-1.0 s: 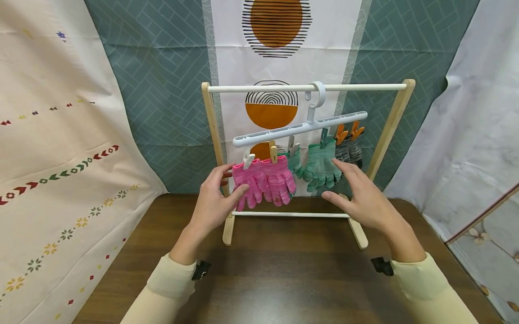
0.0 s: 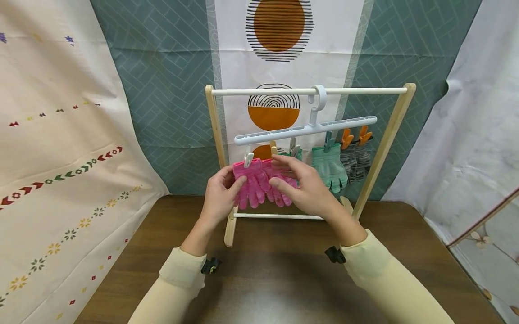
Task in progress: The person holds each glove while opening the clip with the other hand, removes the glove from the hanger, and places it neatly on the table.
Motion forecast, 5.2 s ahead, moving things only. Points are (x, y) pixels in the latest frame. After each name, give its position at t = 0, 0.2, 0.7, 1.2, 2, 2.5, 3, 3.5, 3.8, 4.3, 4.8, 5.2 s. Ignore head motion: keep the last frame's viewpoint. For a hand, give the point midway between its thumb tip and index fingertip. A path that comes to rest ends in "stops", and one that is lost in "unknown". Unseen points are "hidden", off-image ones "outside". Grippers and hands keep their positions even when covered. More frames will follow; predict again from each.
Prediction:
pink knit glove: (250, 184) (249, 186) (249, 189) (250, 191) (249, 193) (245, 198) (231, 203) (217, 204) (210, 205) (203, 205) (193, 204) (185, 204)
left hand: (244, 173) (242, 173) (241, 173) (244, 174) (241, 179) (237, 183) (223, 189) (209, 191) (202, 192) (195, 191) (185, 189) (180, 190)
right hand: (269, 169) (261, 164) (249, 154) (245, 151) (244, 151) (244, 150) (243, 152) (245, 152) (247, 152) (250, 156) (259, 168) (264, 178)

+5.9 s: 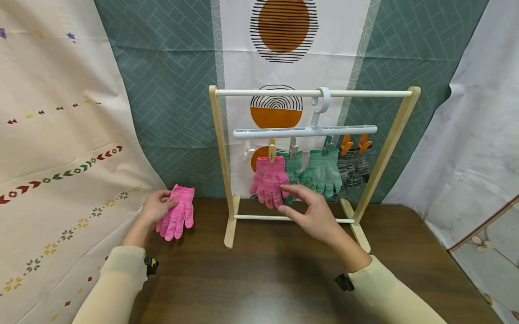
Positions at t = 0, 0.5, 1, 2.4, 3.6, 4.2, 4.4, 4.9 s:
pink knit glove: (178, 212) (175, 218) (173, 222) (166, 230) stops
left hand: (173, 198) (171, 205) (168, 210) (173, 201) (214, 194) (253, 181) (261, 177) (265, 178)
right hand: (278, 198) (284, 207) (291, 212) (293, 199) (282, 167) (276, 158) (274, 155) (273, 149)

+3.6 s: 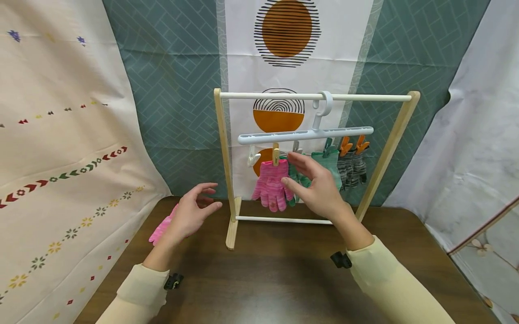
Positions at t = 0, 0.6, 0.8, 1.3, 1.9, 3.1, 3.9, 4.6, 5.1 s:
pink knit glove: (272, 184) (272, 184) (272, 184) (274, 188) (272, 193) (268, 192) (261, 197) (241, 204) (229, 206)
left hand: (217, 194) (256, 182) (263, 178) (268, 179) (265, 182) (259, 181) (253, 187) (233, 192) (221, 194)
right hand: (284, 168) (279, 159) (277, 156) (275, 151) (269, 149) stops

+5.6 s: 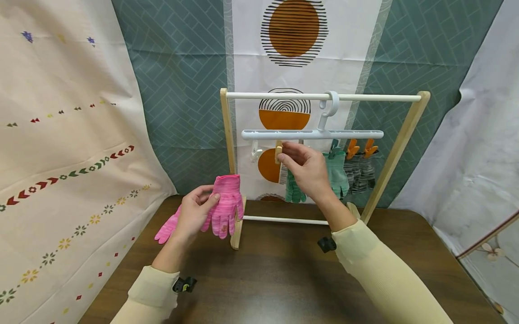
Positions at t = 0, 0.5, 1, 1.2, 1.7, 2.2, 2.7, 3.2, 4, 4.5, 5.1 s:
pink knit glove: hidden (219, 206) (225, 206) (226, 207) (221, 210) (221, 213) (222, 215) (226, 218) (227, 221) (216, 226) (216, 226)
left hand: (217, 192) (210, 192) (206, 193) (205, 194) (202, 197) (203, 200) (208, 205) (209, 208) (208, 210) (208, 206) (207, 203)
right hand: (278, 150) (280, 155) (285, 168) (288, 177) (292, 197) (297, 207) (303, 214) (309, 216) (312, 216) (312, 209) (315, 189)

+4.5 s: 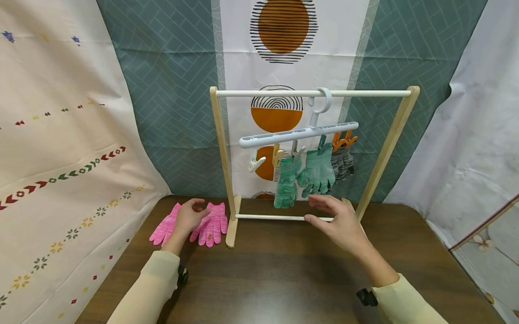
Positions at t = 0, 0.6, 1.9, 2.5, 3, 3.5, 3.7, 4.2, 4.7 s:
green knit glove: (287, 182) (287, 182) (287, 182) (287, 182) (287, 182) (271, 187) (270, 185) (271, 185) (276, 188)
left hand: (203, 206) (201, 202) (235, 200) (258, 192) (267, 185) (273, 176) (273, 175) (272, 173) (277, 174)
right hand: (305, 207) (308, 186) (299, 147) (294, 145) (293, 145) (287, 147) (284, 146) (280, 144) (286, 143)

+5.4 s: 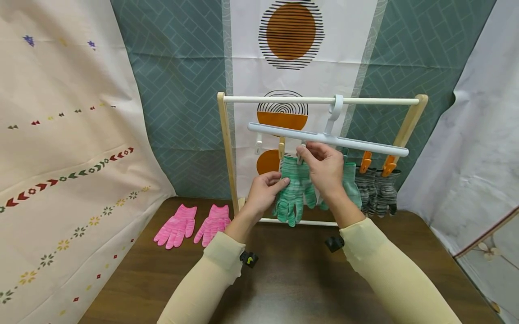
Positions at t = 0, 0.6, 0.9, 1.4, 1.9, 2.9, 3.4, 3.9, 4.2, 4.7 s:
green knit glove: (294, 190) (293, 192) (290, 194) (282, 201) (274, 203) (260, 207) (248, 210) (238, 212) (231, 215) (218, 222)
left hand: (286, 178) (284, 179) (282, 183) (274, 190) (268, 193) (252, 194) (239, 197) (231, 199) (224, 202) (211, 207)
right hand: (298, 146) (300, 145) (300, 145) (300, 146) (299, 148) (300, 149) (300, 152) (302, 163) (301, 173) (303, 190)

